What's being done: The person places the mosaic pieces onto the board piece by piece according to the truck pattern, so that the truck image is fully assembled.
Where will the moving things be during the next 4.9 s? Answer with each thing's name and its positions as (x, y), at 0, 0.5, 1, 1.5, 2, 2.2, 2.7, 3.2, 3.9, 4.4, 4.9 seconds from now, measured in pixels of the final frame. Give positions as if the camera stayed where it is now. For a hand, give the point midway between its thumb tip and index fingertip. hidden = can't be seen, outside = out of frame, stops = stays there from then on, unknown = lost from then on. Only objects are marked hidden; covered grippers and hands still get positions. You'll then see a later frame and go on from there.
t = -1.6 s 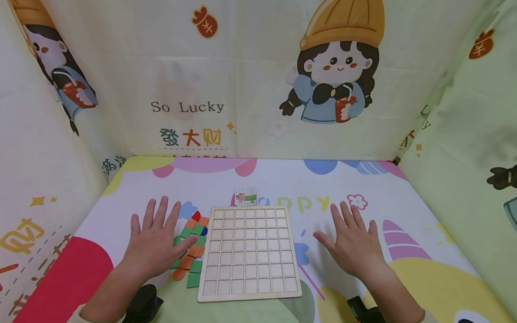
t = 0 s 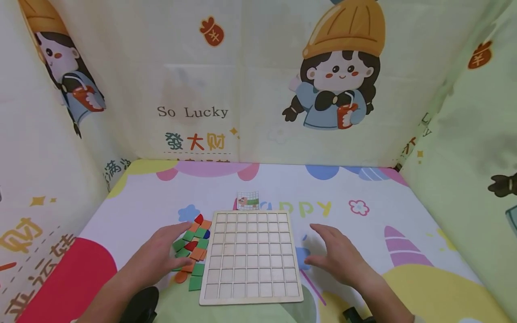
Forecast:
orange square tile: (188, 266) (188, 266) (188, 266) (188, 266) (190, 264) (191, 264) (199, 259) (209, 260) (215, 260) stops
left hand: (189, 247) (189, 265) (190, 269) (188, 269) (190, 270) (190, 270) (198, 264) (207, 262) (212, 264) stops
right hand: (310, 244) (299, 256) (294, 261) stops

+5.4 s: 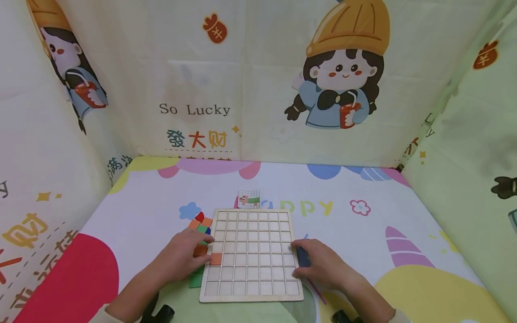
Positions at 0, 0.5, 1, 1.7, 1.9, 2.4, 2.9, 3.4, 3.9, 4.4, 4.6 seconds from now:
orange square tile: (200, 251) (200, 251) (200, 251) (199, 251) (199, 251) (200, 250) (200, 250) (207, 250) (215, 252) (221, 254) (222, 254)
left hand: (211, 254) (203, 251) (199, 253) (198, 253) (198, 254) (199, 255) (199, 254) (206, 252) (213, 254) (220, 256) (222, 257)

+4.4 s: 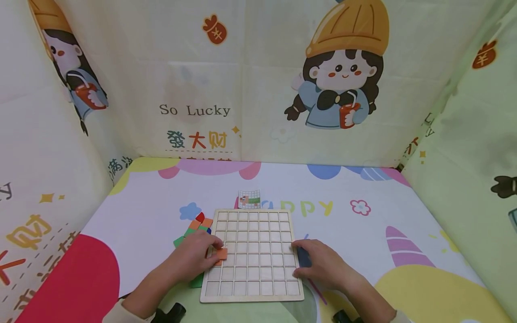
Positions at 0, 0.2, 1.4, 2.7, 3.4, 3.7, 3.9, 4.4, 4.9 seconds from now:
left hand: (221, 256) (223, 257) (227, 263) (227, 262) (218, 257) (211, 254) (208, 254) (205, 254) (202, 255)

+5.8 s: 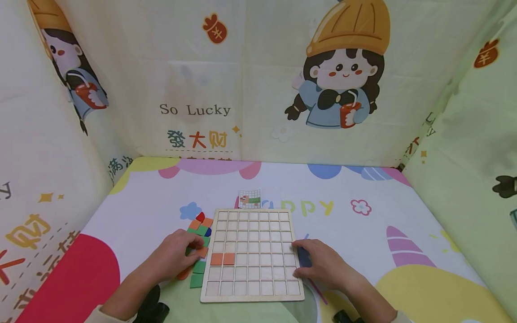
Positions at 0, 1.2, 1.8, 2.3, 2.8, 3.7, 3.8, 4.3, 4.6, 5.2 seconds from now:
orange square tile: (202, 252) (202, 252) (202, 252) (202, 252) (202, 252) (204, 249) (204, 249) (214, 252) (220, 253) (229, 256)
left hand: (203, 255) (202, 257) (200, 256) (201, 256) (201, 256) (204, 252) (205, 252) (213, 255) (220, 256) (229, 258)

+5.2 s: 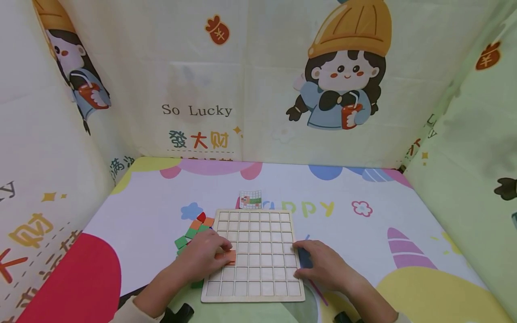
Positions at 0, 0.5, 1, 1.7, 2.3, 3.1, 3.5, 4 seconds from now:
orange square tile: (230, 256) (237, 258) (241, 260) stops
left hand: (230, 258) (237, 261) (242, 262) (241, 262) (242, 262) (240, 262) (239, 262) (229, 254)

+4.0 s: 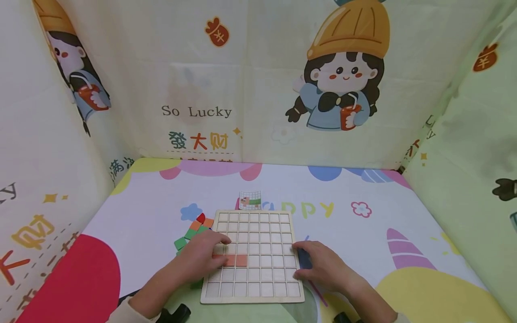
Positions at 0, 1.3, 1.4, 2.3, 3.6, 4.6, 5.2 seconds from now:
left hand: (228, 254) (190, 233) stops

